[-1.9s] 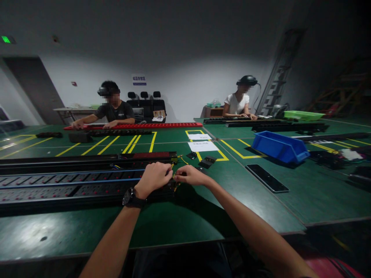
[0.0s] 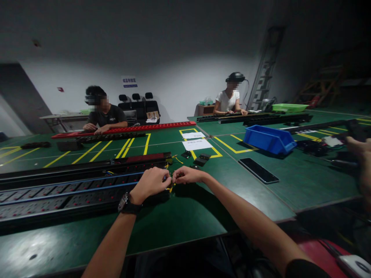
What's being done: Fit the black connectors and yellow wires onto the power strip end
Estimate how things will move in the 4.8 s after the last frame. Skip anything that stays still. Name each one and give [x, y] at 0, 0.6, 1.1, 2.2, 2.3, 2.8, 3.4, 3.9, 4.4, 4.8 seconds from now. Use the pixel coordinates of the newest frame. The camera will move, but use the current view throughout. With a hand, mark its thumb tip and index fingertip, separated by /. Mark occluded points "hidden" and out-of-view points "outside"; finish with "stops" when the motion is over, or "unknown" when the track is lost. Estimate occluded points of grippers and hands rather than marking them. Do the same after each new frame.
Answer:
left hand: [170, 177]/[165, 183] [170, 178]/[166, 183] [172, 188]/[169, 189] [172, 188]/[170, 191] [173, 187]/[171, 190] [173, 186]/[171, 190] [174, 187]/[169, 189] [162, 165]/[158, 173] [164, 168]/[160, 175] [163, 169]/[160, 176]
right hand: [176, 183]/[173, 184] [175, 186]/[173, 184] [173, 185]/[174, 184] [175, 186]/[175, 186] [175, 187]/[175, 186] [179, 187]/[175, 185] [178, 173]/[177, 173] [201, 152]/[200, 156] [198, 157]/[198, 158] [176, 161]/[180, 162]

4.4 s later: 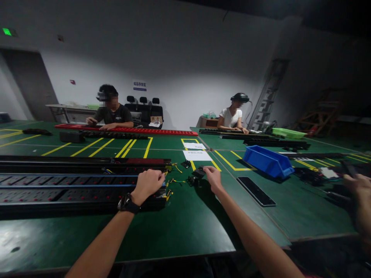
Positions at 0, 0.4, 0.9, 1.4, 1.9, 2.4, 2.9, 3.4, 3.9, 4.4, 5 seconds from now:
short yellow wire: [178, 168] [175, 166] [185, 165] [206, 169] [211, 170] [212, 170] [214, 168] [210, 171] [210, 171] [210, 171] [213, 175]
right hand: [199, 168]/[198, 170] [176, 169]/[180, 170] [185, 170]/[186, 174] [208, 170]/[208, 173] [212, 170]/[212, 173] [214, 172]/[215, 174] [212, 168]/[215, 168] [207, 171]/[210, 171] [207, 171]/[210, 171] [207, 172]/[210, 171] [179, 180]/[176, 180]

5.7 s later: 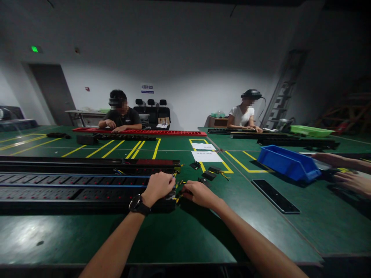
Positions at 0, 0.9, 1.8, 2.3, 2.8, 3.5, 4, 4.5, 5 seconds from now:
left hand: [174, 178]/[170, 184] [174, 178]/[170, 184] [174, 178]/[170, 184] [175, 178]/[170, 184] [175, 178]/[170, 185] [178, 179]/[177, 174] [178, 179]/[178, 178] [176, 178]/[173, 180] [178, 179]/[173, 183]
right hand: [185, 196]/[182, 194] [187, 193]/[189, 196] [187, 193]/[189, 195] [186, 194]/[188, 194] [192, 182]/[190, 179] [191, 175]/[190, 177] [187, 176]/[186, 176] [201, 167]/[196, 171] [199, 168]/[194, 173]

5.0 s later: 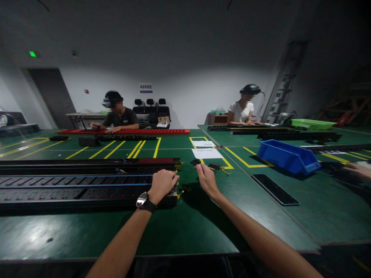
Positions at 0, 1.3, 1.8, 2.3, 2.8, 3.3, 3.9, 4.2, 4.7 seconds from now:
black connector with terminals: hidden hidden [203, 178] [203, 177] [201, 176] [196, 177] [201, 170] [225, 165] [233, 165]
right hand: [199, 165]/[195, 170] [201, 164]/[196, 169] [207, 160]/[203, 166] [206, 169]/[205, 173] [198, 177]/[196, 179] [196, 183]/[200, 173] [204, 168]/[205, 172] [226, 162]/[227, 165] [234, 163]/[235, 164]

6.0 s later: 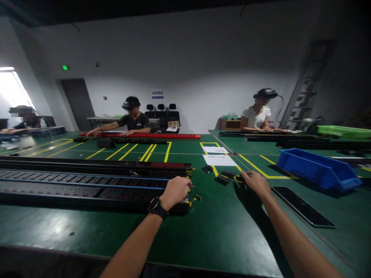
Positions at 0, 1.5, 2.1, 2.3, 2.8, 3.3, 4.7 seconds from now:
black plastic end cap: [222, 180] [214, 186] [213, 181] [212, 181] [212, 184] hidden [197, 189]
right hand: [242, 172]/[244, 176] [217, 183]/[217, 180] [214, 181]/[215, 178] [212, 182]/[212, 179] [211, 191]/[205, 175] unknown

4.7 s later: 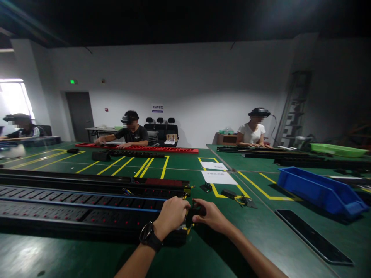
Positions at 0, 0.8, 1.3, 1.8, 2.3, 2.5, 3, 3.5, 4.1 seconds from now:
black plastic end cap: [197, 211] [194, 211] [192, 207] [189, 207] [190, 208] [190, 209] [189, 210] [193, 212] [193, 211]
left hand: [184, 207]/[190, 208] [183, 205]/[187, 205] [184, 203]/[187, 203] [195, 209]/[191, 197] [193, 210]/[191, 198] [192, 210]/[191, 198] [192, 214]/[193, 197] [185, 202]/[188, 199] [185, 203]/[189, 203]
right hand: [192, 219]/[191, 200] [190, 216]/[189, 206] [201, 202]/[199, 196] [199, 214]/[204, 217] [198, 221]/[197, 218] [203, 224]/[198, 221] [212, 216]/[207, 217] [200, 212]/[195, 205] [193, 216]/[192, 207]

